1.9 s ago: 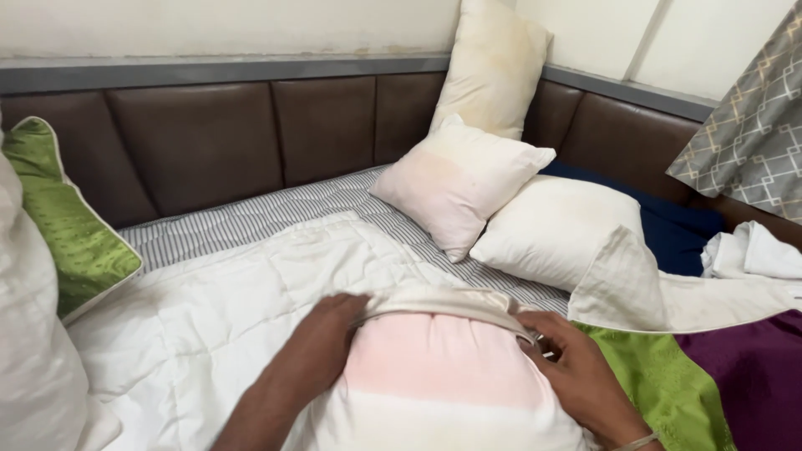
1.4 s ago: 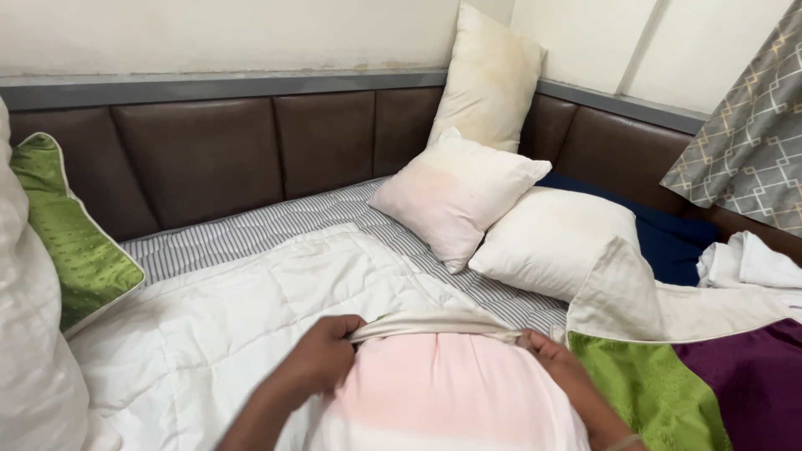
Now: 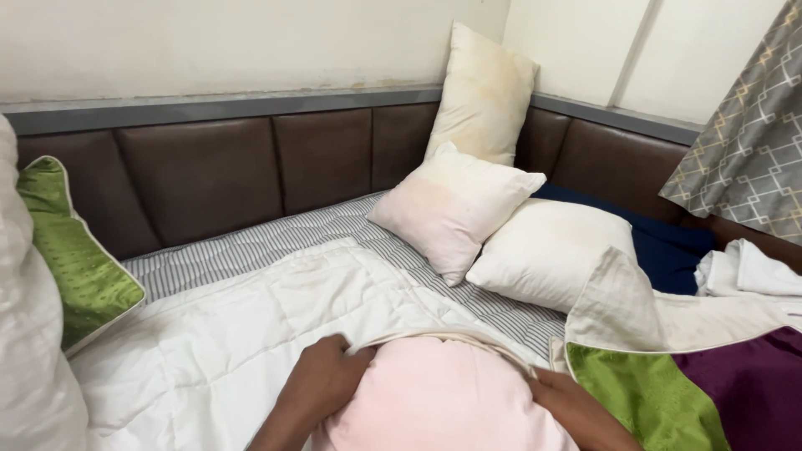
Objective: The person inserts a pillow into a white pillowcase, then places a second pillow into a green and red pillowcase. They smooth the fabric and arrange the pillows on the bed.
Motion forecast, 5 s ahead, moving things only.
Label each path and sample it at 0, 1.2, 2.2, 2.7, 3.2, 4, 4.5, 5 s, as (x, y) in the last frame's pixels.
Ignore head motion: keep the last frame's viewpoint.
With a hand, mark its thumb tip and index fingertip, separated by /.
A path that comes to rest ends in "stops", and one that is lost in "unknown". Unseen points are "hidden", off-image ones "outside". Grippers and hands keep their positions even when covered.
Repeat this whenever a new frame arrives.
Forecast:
pink and white square pillow: (441, 403) (467, 309) (429, 274) stops
green and red pillowcase: (445, 335) (449, 391) (447, 376) (442, 371) (464, 377) (389, 361) (354, 342) (325, 381)
left hand: (370, 349)/(346, 353) (374, 315)/(363, 353) (300, 312)/(297, 328) (336, 308)/(336, 304) (319, 254)/(317, 261) (390, 262)/(387, 251) (295, 218)/(296, 210) (262, 240)/(273, 250)

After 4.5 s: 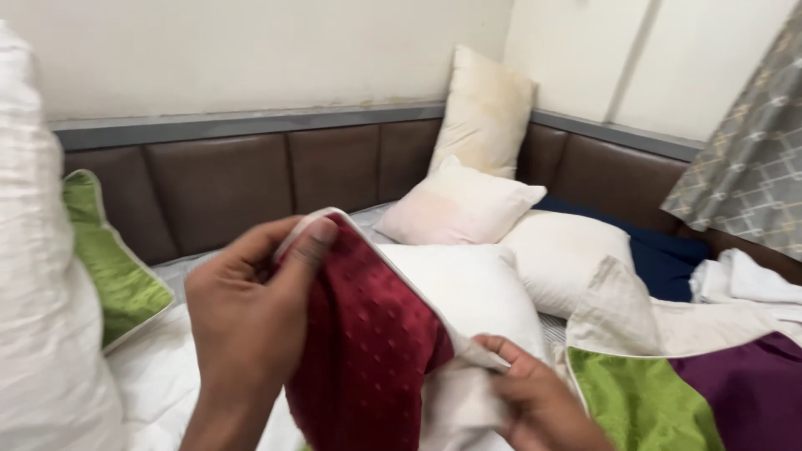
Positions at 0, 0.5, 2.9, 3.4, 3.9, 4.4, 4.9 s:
green and red pillowcase: (370, 345) (350, 381) (425, 338) (422, 344) (436, 350) (418, 342) (628, 324)
left hand: (321, 229)/(320, 222) (286, 251)/(294, 260) (309, 381)/(304, 370) (399, 340)/(383, 300) (388, 321)/(362, 294) (337, 350)/(316, 367) (404, 257)/(370, 211)
right hand: (481, 381)/(467, 349) (512, 383)/(473, 352) unknown

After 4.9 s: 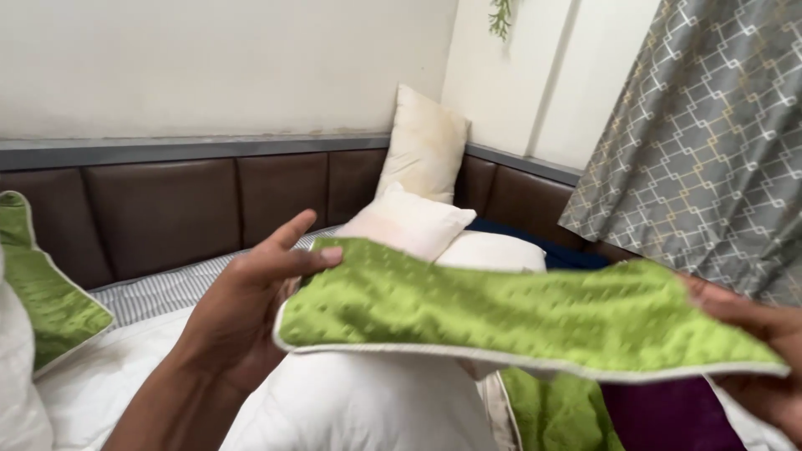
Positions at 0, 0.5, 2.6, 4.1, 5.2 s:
pink and white square pillow: (363, 403) (363, 403) (380, 352) (379, 328) (348, 361)
green and red pillowcase: (514, 316) (610, 275) (591, 360) stops
left hand: (328, 257)/(307, 226) (507, 213)/(467, 184) (383, 415)/(395, 382) (318, 359)/(297, 341) (336, 372)/(318, 325)
right hand: (691, 301)/(654, 286) (760, 243)/(734, 234) (510, 438)/(509, 405) (451, 354)/(464, 332) (393, 387)/(396, 352)

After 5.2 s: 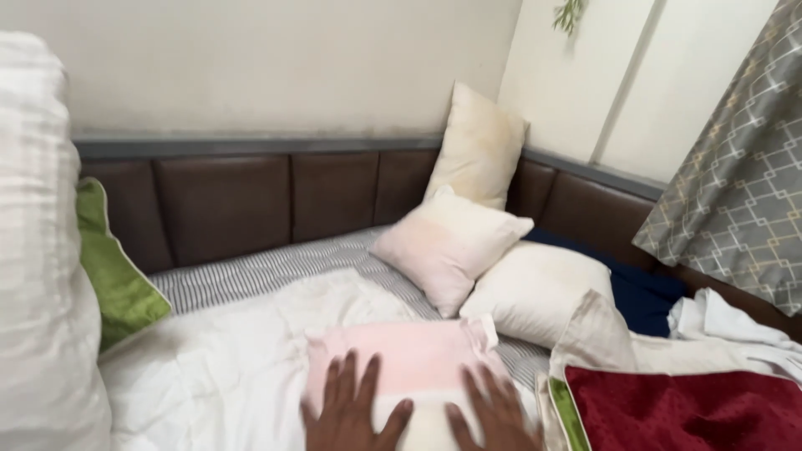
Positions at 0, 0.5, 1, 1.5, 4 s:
pink and white square pillow: (414, 388) (420, 353) (426, 307) (386, 213) (379, 224)
white striped pillowcase: (44, 263) (44, 263) (44, 263) hidden outside

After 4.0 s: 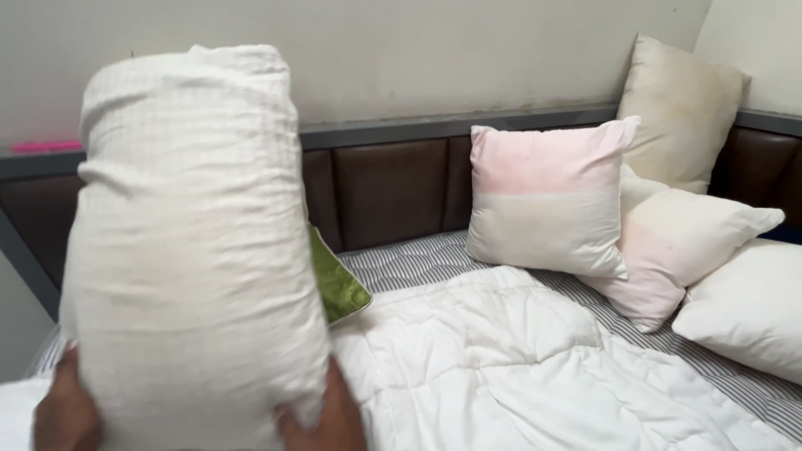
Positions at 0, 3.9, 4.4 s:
white striped pillowcase: (194, 251) (644, 393) (719, 406)
left hand: (86, 358)/(99, 341) (539, 365)/(528, 390) (682, 412)/(602, 388)

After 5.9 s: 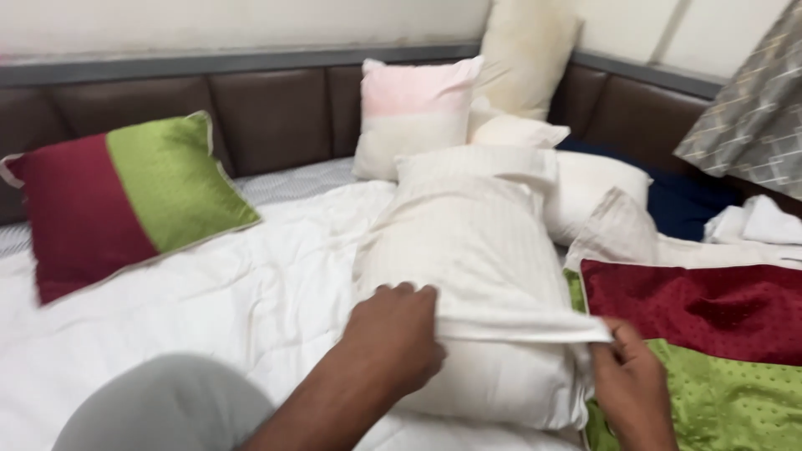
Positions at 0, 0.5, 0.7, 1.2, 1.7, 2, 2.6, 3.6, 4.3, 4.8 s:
white striped pillowcase: (466, 251) (478, 247) (470, 262) (468, 245) (459, 256) (467, 259) (463, 234) (458, 222) (464, 221) (462, 239)
long white pillow: (482, 376) (489, 342) (479, 354) (465, 339) (450, 352) (442, 346) (439, 314) (447, 319) (451, 326) (450, 337)
left hand: (425, 348)/(419, 315) (389, 289)/(389, 284) (385, 323)/(375, 315) (361, 314)/(374, 299) (344, 326)/(357, 312) (348, 316)/(358, 301) (349, 281)/(361, 263) (388, 267)/(385, 264) (363, 288)/(378, 272) (367, 295)/(374, 290)
right hand: (600, 333)/(594, 322) (608, 352)/(598, 334) (599, 362)/(599, 345) (582, 336)/(580, 318) (573, 355)/(562, 340) (601, 363)/(592, 348) unknown

